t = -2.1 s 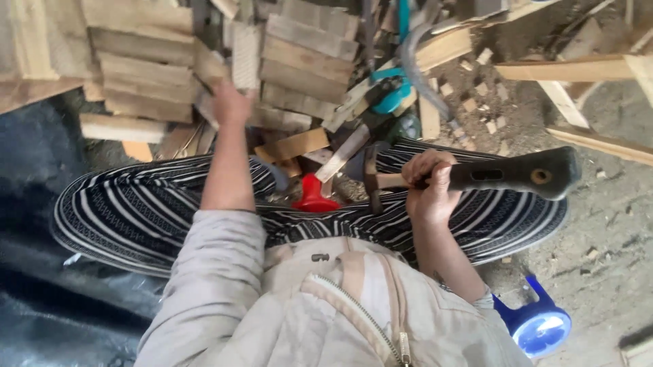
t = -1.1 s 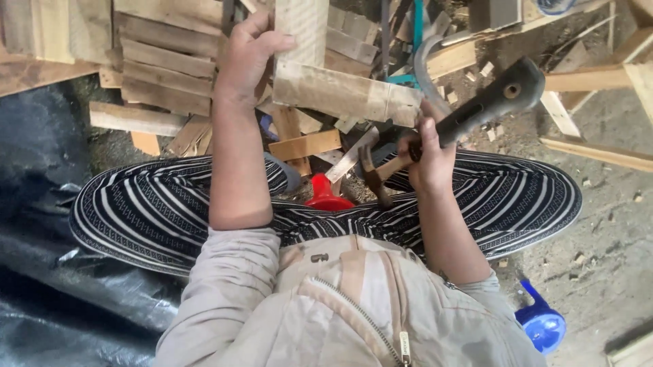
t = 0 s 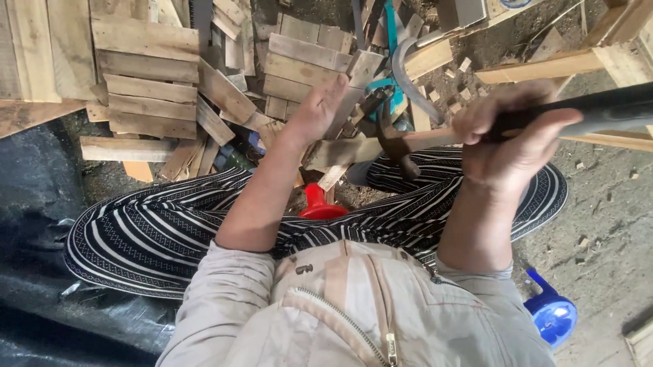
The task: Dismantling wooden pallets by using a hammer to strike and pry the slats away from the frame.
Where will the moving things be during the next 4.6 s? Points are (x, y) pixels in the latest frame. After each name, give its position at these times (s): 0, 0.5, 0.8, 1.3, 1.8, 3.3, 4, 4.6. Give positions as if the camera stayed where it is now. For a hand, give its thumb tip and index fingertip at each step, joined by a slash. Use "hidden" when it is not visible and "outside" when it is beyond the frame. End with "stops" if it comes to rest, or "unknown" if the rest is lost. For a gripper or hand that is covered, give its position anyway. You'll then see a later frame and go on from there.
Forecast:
claw hammer with black grip: (515, 124) (514, 109) (515, 101) (522, 87) (523, 100) (547, 148) (536, 107) (526, 119)
pair of nailed wooden slats: (342, 127) (345, 134) (349, 132) (343, 120) (356, 136) (368, 153) (351, 168) (369, 165)
left hand: (342, 82)/(356, 86) (353, 84)/(360, 102) (356, 95)/(363, 115) (336, 105)/(370, 116) (369, 113)/(370, 119) (370, 128)/(374, 118) (361, 118)/(385, 115) (352, 119)/(386, 98)
right hand: (569, 119)/(509, 106) (528, 104)/(493, 97) (567, 97)/(516, 93) (638, 90)/(564, 76) (615, 101)/(549, 91) (601, 163)/(543, 140) (570, 109)/(520, 100) (581, 120)/(517, 115)

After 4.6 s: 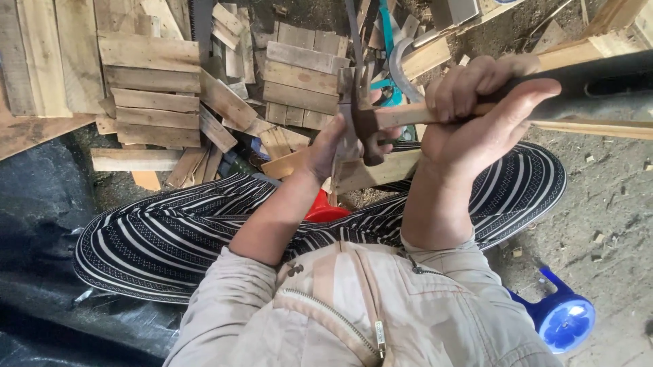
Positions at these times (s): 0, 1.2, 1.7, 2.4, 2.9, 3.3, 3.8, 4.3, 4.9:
claw hammer with black grip: (500, 102) (505, 144) (475, 161) (482, 159) (539, 163) (555, 157) (539, 158) (449, 131) (335, 188)
pair of nailed wooden slats: (357, 158) (362, 173) (346, 150) (312, 112) (320, 96) (320, 96) (320, 96) (301, 102) (274, 62)
left hand: (343, 115)/(377, 94) (350, 128)/(378, 115) (328, 99)/(354, 107) (305, 78)/(272, 72) (373, 125)/(379, 124) (453, 26)/(444, 43) (335, 37)/(335, 20) (294, 89)/(271, 77) (269, 35)/(276, 26)
right hand: (550, 99)/(493, 100) (612, 125)/(585, 134) (512, 159)/(510, 166) (598, 179)/(577, 180) (642, 177)/(612, 178) (587, 152)/(574, 160) (569, 153)/(561, 162) (480, 125)/(470, 134) (331, 210)/(326, 205)

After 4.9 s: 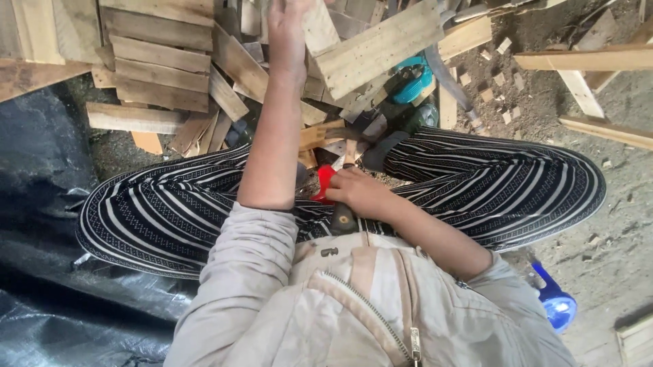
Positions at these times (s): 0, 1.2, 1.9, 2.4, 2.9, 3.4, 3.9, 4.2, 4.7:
claw hammer with black grip: (348, 181) (354, 182) (354, 182) (354, 182) (354, 182) (354, 182) (354, 182) (358, 178) (400, 162)
pair of nailed wooden slats: (347, 51) (337, 99) (355, 103) (365, 106) (345, 87) (423, 60) (325, 43) (301, 44) (288, 44)
left hand: (298, 0)/outside (322, 11)/(336, 5) (357, 28)/(366, 31) (360, 44)/(386, 12) (305, 9)/(329, 11) (364, 67)/outside (289, 70)/(274, 60) (285, 79)/(263, 71) (283, 84)/(262, 74)
right hand: (340, 202)/(334, 197) (376, 93)/(377, 59) (379, 80)/(381, 63) (382, 79)/(382, 71) (377, 108)/(363, 66) (405, 92)/(388, 78) (361, 123)/(369, 118) (339, 178)/(348, 146) (398, 149)/(377, 133)

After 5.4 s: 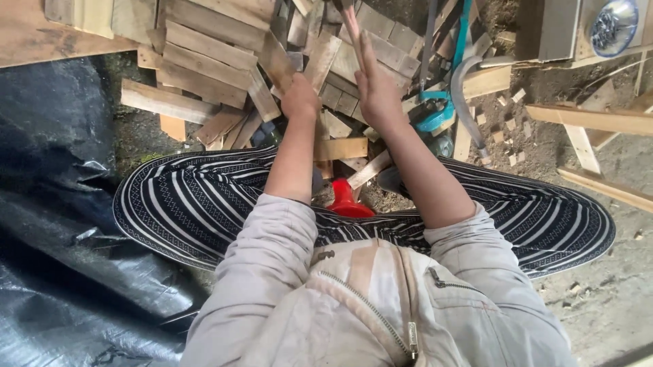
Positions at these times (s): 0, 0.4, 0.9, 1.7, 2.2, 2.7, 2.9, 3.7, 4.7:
claw hammer with black grip: (365, 56) (371, 49) (364, 41) (474, 132) (493, 137) (510, 107) (511, 110) (470, 81) (485, 59)
pair of nailed wooden slats: (332, 56) (335, 60) (331, 57) (288, 33) (326, 23) (340, 50) (345, 67) (350, 76) (363, 82)
left hand: (312, 98)/(302, 87) (305, 88)/(301, 86) (304, 91)/(300, 85) (314, 62)/(311, 45) (375, 75)/(373, 69) (351, 94)/(350, 96) (350, 96)/(332, 105) (353, 71)/(327, 46) (355, 80)/(322, 81)
right hand: (359, 78)/(367, 37) (364, 57)/(375, 12) (358, 64)/(366, 21) (451, 106)/(453, 94) (426, 111)/(437, 98) (457, 93)/(451, 102) (460, 91)/(447, 106) (427, 78)/(414, 88) (445, 51)/(433, 64)

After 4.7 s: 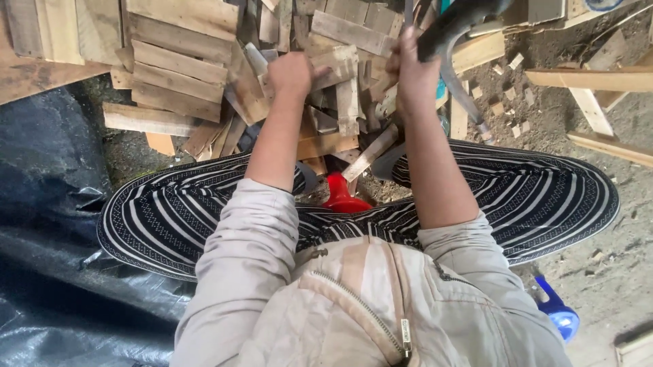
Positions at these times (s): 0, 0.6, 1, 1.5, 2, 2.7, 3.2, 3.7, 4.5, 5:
claw hammer with black grip: (431, 43) (447, 47) (384, 63) (381, 85) (411, 78) (412, 76) (416, 72) (421, 74) (421, 73) (410, 69)
pair of nailed wooden slats: (340, 73) (330, 50) (344, 39) (346, 49) (377, 44) (372, 43) (375, 47) (373, 52) (369, 56) (371, 45)
left hand: (330, 73)/(298, 80) (300, 45)/(285, 57) (314, 30)/(304, 46) (330, 38)/(349, 57) (381, 73)/(375, 22) (357, 65)/(357, 21) (366, 64)/(371, 29) (361, 67)/(374, 34) (349, 69)/(368, 40) (367, 61)/(371, 36)
right hand: (406, 32)/(399, 47) (426, 31)/(424, 41) (365, 86)/(369, 84) (348, 105)/(356, 77) (373, 94)/(382, 46) (375, 91)/(394, 44) (380, 83)/(392, 46) (383, 91)/(388, 51) (386, 95)/(382, 54) (375, 86)/(388, 48)

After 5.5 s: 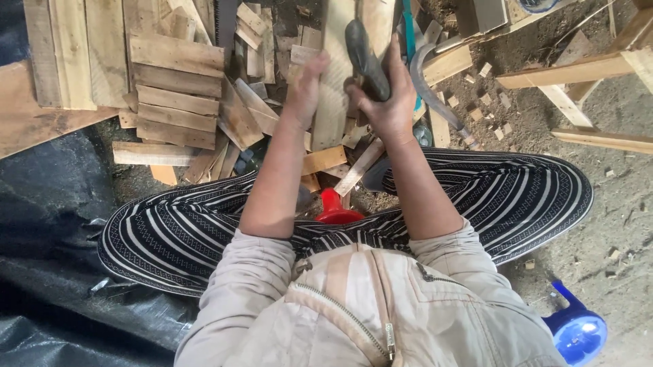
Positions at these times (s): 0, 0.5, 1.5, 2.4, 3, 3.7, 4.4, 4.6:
claw hammer with black grip: (371, 76) (373, 76) (382, 66) (390, 75) (415, 72) (429, 74) stops
pair of nailed wooden slats: (342, 63) (336, 71) (345, 82) (349, 76) (351, 59) (338, 75) (351, 83) (350, 83)
left hand: (323, 56)/(332, 66) (333, 74)/(336, 65) (342, 60)/(344, 69) (348, 76)/(353, 65) (349, 93)/(347, 45) (381, 102)/(362, 57) (364, 113)/(358, 49) (359, 107)/(351, 60)
right hand: (345, 86)/(396, 37) (354, 90)/(390, 50) (356, 90)/(384, 46) (362, 92)/(382, 61) (395, 75)/(394, 50) (397, 71)/(400, 57) (389, 73)/(395, 57) (398, 68)/(398, 52)

